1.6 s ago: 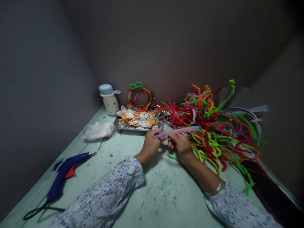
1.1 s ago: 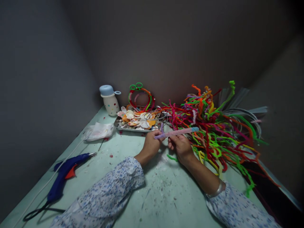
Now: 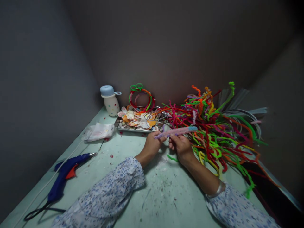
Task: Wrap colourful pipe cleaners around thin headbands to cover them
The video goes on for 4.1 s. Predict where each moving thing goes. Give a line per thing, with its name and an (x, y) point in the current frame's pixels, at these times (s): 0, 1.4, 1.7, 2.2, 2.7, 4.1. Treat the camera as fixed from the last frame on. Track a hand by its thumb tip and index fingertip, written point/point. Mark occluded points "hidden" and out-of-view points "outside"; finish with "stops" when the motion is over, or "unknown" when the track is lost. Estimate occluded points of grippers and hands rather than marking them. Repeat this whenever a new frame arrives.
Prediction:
headband wrapped in pink, blue and purple pipe cleaners: (178, 131) (177, 136) (174, 133) (178, 132) (178, 133) (179, 140)
right hand: (170, 133)/(170, 141) (168, 137)/(168, 142) (165, 137)/(166, 144) (168, 135)/(167, 143) (168, 135)/(168, 142) (170, 134)/(168, 139)

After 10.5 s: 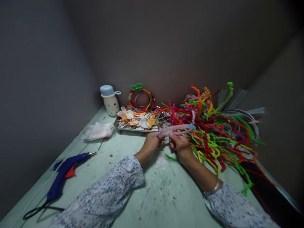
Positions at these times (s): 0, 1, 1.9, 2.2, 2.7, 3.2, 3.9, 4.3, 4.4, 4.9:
left hand: (166, 133)/(165, 139) (165, 134)/(163, 139) (164, 136)/(163, 140) (165, 134)/(164, 138) (165, 136)/(168, 134) (166, 136)/(168, 134) (166, 136)/(167, 135) (166, 136)/(167, 136) stops

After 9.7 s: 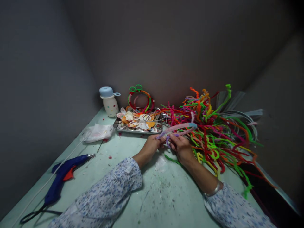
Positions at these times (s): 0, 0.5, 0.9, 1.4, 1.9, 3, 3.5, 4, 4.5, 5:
headband wrapped in pink, blue and purple pipe cleaners: (177, 127) (176, 122) (177, 131) (177, 132) (177, 136) (176, 129) (175, 125) (177, 129) stops

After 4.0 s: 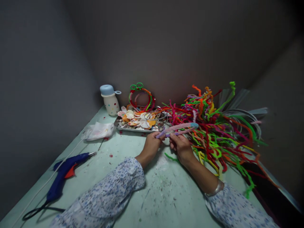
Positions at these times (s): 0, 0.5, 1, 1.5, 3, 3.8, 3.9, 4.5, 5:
headband wrapped in pink, blue and purple pipe cleaners: (178, 127) (177, 125) (178, 126) (178, 129) (179, 128) (177, 121) stops
left hand: (165, 134)/(165, 139) (166, 136)/(167, 137) (167, 136)/(168, 136) (167, 136)/(167, 137) (168, 135)/(165, 141) (168, 134)/(165, 143) (168, 134)/(165, 143) (166, 136)/(166, 142) (171, 140)/(168, 137)

